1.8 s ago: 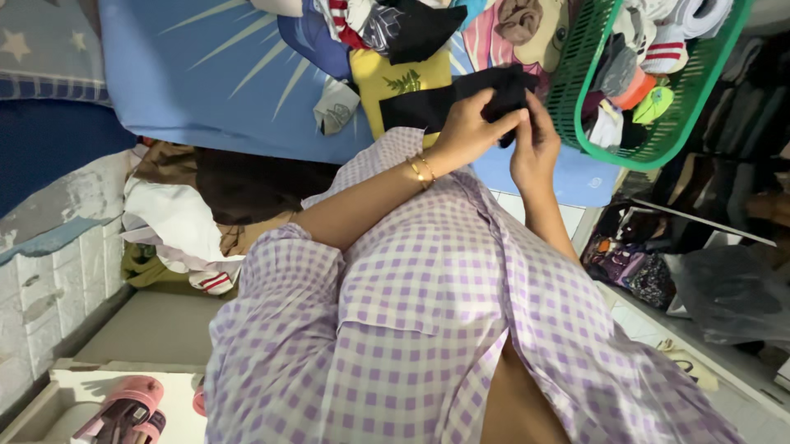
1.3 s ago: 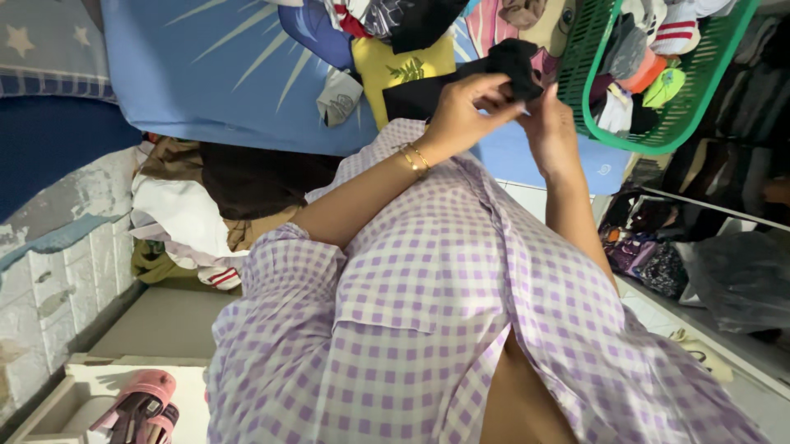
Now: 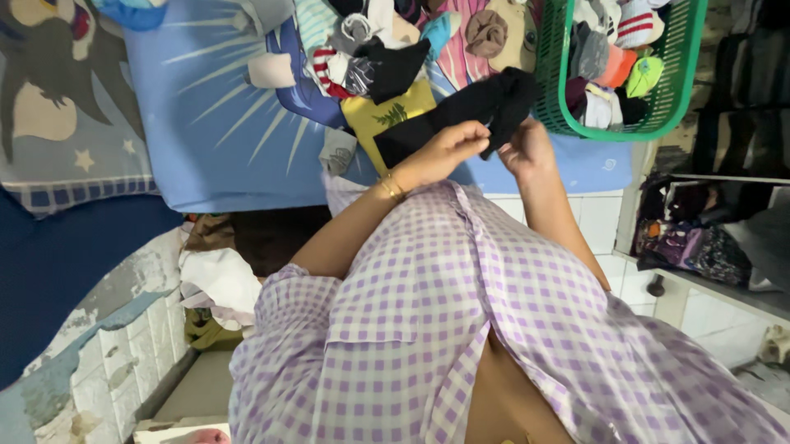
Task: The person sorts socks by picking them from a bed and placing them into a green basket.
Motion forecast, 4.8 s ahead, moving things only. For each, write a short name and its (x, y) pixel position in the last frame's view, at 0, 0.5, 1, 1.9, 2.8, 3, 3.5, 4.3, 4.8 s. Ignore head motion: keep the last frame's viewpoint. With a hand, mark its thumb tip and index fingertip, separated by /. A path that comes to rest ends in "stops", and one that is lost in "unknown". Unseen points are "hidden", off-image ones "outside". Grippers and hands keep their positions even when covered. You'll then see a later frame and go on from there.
black sock bundle: (510, 105) (507, 149) (533, 121) (710, 56) (688, 15) (710, 22) stops
left hand: (486, 144)/(491, 142) (485, 106)/(491, 111) (527, 110)/(517, 91) (439, 131)/(442, 124) (352, 155)/(356, 152) (323, 164)/(326, 163) (294, 190)/(296, 184) (283, 127)/(284, 127) (272, 138)/(275, 137)
right hand: (515, 114)/(503, 106) (526, 146)/(509, 134) (541, 119)/(543, 125) (696, 69)/(706, 67) (627, 43)/(662, 11) (532, 96)/(533, 82) (491, 104)/(499, 96) (485, 17)/outside outside

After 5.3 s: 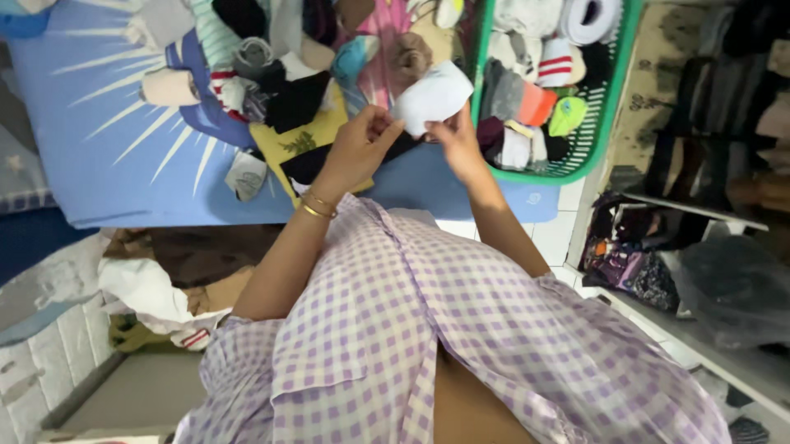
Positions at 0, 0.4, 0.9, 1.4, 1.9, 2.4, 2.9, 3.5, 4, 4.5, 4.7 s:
pale blue-white sock bundle: (432, 97) (484, 131) (478, 176) (459, 173) (531, 78) (561, 44) (569, 54) (581, 67) stops
tan rolled sock bundle: (410, 57) (410, 57) (410, 57) (410, 57) (410, 57) (410, 57) (410, 57) (408, 52) outside outside outside
left hand: (407, 133)/(398, 119) (453, 139)/(448, 106) (453, 146)/(444, 114) (435, 154)/(418, 123) (335, 141)/(333, 132) (264, 191)/(264, 188) (277, 183)/(276, 177) (240, 183)/(242, 178) (239, 173)/(242, 170) (250, 161)/(250, 157) (244, 164)/(245, 162)
right hand: (428, 126)/(429, 92) (457, 144)/(473, 131) (475, 138)/(486, 141) (444, 141)/(442, 118) (509, 67)/(527, 39) (532, 83)/(554, 30) (519, 65)/(542, 31) (410, 107)/(407, 78) (531, 8)/outside outside outside

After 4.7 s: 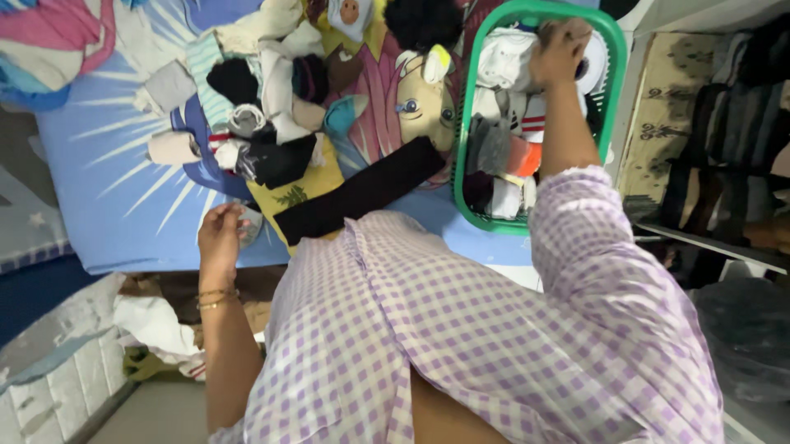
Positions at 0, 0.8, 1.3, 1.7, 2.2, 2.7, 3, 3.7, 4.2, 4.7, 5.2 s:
tan rolled sock bundle: (565, 35) (493, 72) stops
turquoise cartoon sock: (343, 113) (343, 113) (340, 147) (351, 161) (322, 186) (338, 178) (349, 182) (353, 188) (345, 148) (255, 122) (220, 113)
turquoise cartoon sock: hidden hidden hidden hidden hidden hidden hidden (424, 120) (498, 65) (487, 9) outside
left hand: (233, 209)/(235, 207) (234, 201)/(234, 197) (334, 172)/(320, 150) (368, 166)/(356, 137) (340, 161)/(335, 144) (358, 180)/(337, 145) (363, 180)/(346, 161) (350, 161)/(342, 119) (334, 119)/(342, 116) (208, 75)/(235, 67) (173, 50)/(160, 38)
right hand: (530, 36)/(571, 7) (338, 123)/(339, 91) (363, 147)/(363, 137) (373, 168)/(386, 154) (363, 177)/(369, 168) (388, 159)/(383, 154) (392, 164)/(388, 161) (463, 78)/(434, 79) outside/(562, 9) outside outside

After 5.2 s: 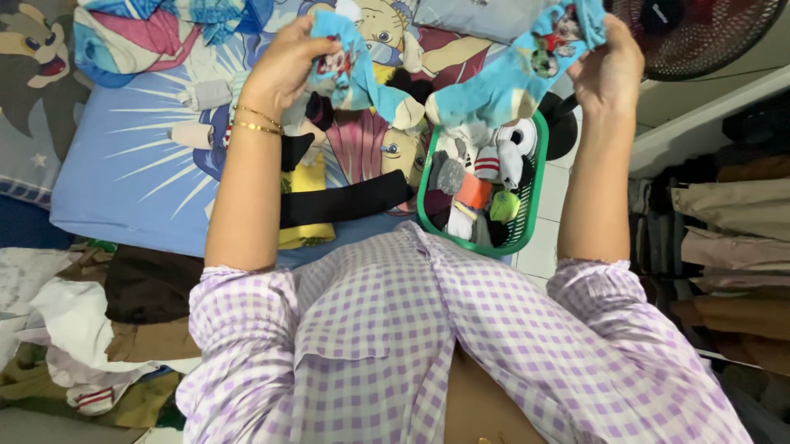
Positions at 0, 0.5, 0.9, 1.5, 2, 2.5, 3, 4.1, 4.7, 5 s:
turquoise cartoon sock: (354, 76) (392, 77) (404, 102) (399, 101) (400, 115) (408, 123) (406, 112) (418, 122) (427, 147) (417, 179)
turquoise cartoon sock: (521, 72) (459, 77) (414, 82) (405, 103) (405, 115) (412, 123) (409, 112) (421, 123) (427, 147) (417, 179)
left hand: (331, 42)/(326, 33) (397, 36)/(392, 53) (428, 78)/(419, 81) (372, 70)/(382, 63) (384, 107)/(399, 101) (376, 115)/(394, 103) (394, 124)/(399, 113) (421, 155)/(423, 144) (416, 153)/(419, 151) (393, 140)/(399, 137)
right hand: (613, 20)/(596, 12) (509, 41)/(502, 42) (445, 86)/(430, 79) (442, 146)/(440, 134) (430, 117)/(435, 111) (432, 124)/(429, 116) (434, 127)/(431, 115) (425, 155)/(428, 137) (437, 144)/(427, 140) (432, 157)/(419, 161)

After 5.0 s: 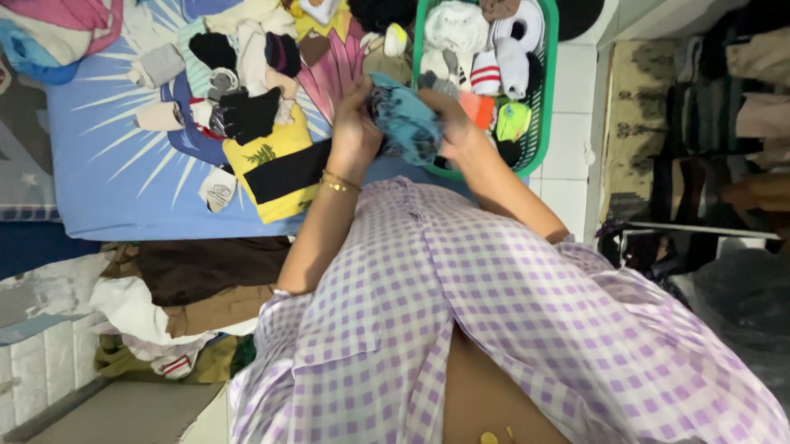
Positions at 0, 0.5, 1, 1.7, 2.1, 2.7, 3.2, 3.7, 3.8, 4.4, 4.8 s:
turquoise cartoon sock: (404, 120) (402, 107) (502, 128) (514, 155) (508, 158) stops
turquoise cartoon sock: (404, 120) (402, 107) (502, 128) (514, 155) (508, 158) stops
white and neon yellow sock bundle: (395, 39) hidden hidden hidden hidden (416, 47) hidden hidden hidden hidden (505, 166)
yellow and maroon sock bundle: hidden hidden hidden hidden hidden hidden (311, 13) (337, 53) (336, 56) (541, 135) (540, 143)
left hand: (367, 78)/(373, 73) (415, 115)/(401, 96) (414, 166)/(398, 147) (382, 163)/(370, 157) (357, 166)/(344, 162) (311, 177)/(304, 177) (289, 161)/(283, 160) (285, 157)/(280, 156) (289, 156)/(285, 156) (403, 164)/(398, 154) (408, 174)/(400, 164)
right hand: (417, 89)/(402, 98) (427, 106)/(441, 79) (514, 134)/(527, 123) (508, 169)/(518, 155) (412, 122)/(412, 109) (407, 69)/(413, 55) (310, 23)/(314, 5) (348, 69)/(343, 44) (337, 71)/(338, 46) (516, 148)/(541, 133) (532, 157)/(541, 134)

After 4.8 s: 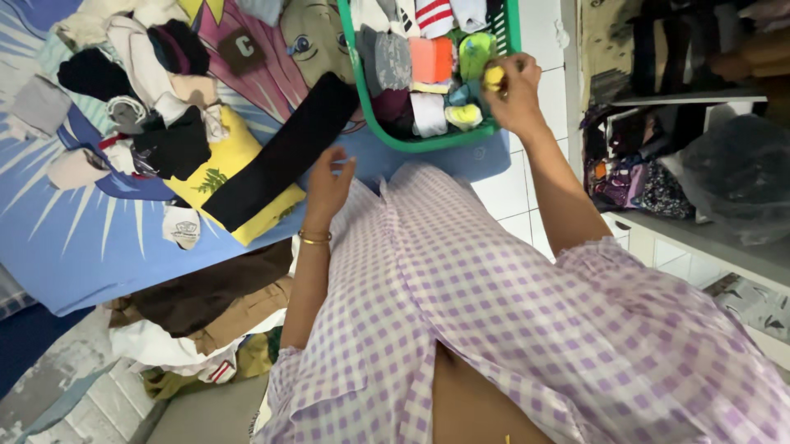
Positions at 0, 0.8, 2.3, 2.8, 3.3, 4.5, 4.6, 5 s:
dark brown sock bundle with logo: (241, 49) (241, 49) (449, 84) (453, 81) stops
black and purple striped sock bundle: (179, 47) (179, 47) (179, 47) (187, 45) (195, 42) (321, 141) (339, 141) (421, 117)
left hand: (355, 161)/(343, 150) (314, 170)/(296, 160) (306, 155)/(290, 141) (286, 185)/(271, 178) (249, 193)/(237, 187) (333, 158)/(307, 130) (347, 161)/(324, 135) (366, 156)/(358, 150)
right hand: (490, 93)/(495, 64) (471, 99)/(483, 74) (452, 110)/(447, 83) (411, 57)/(426, 40) (222, 61)/(237, 47) (347, 139)/(332, 108) (356, 149)/(347, 112) (430, 116)/(429, 90)

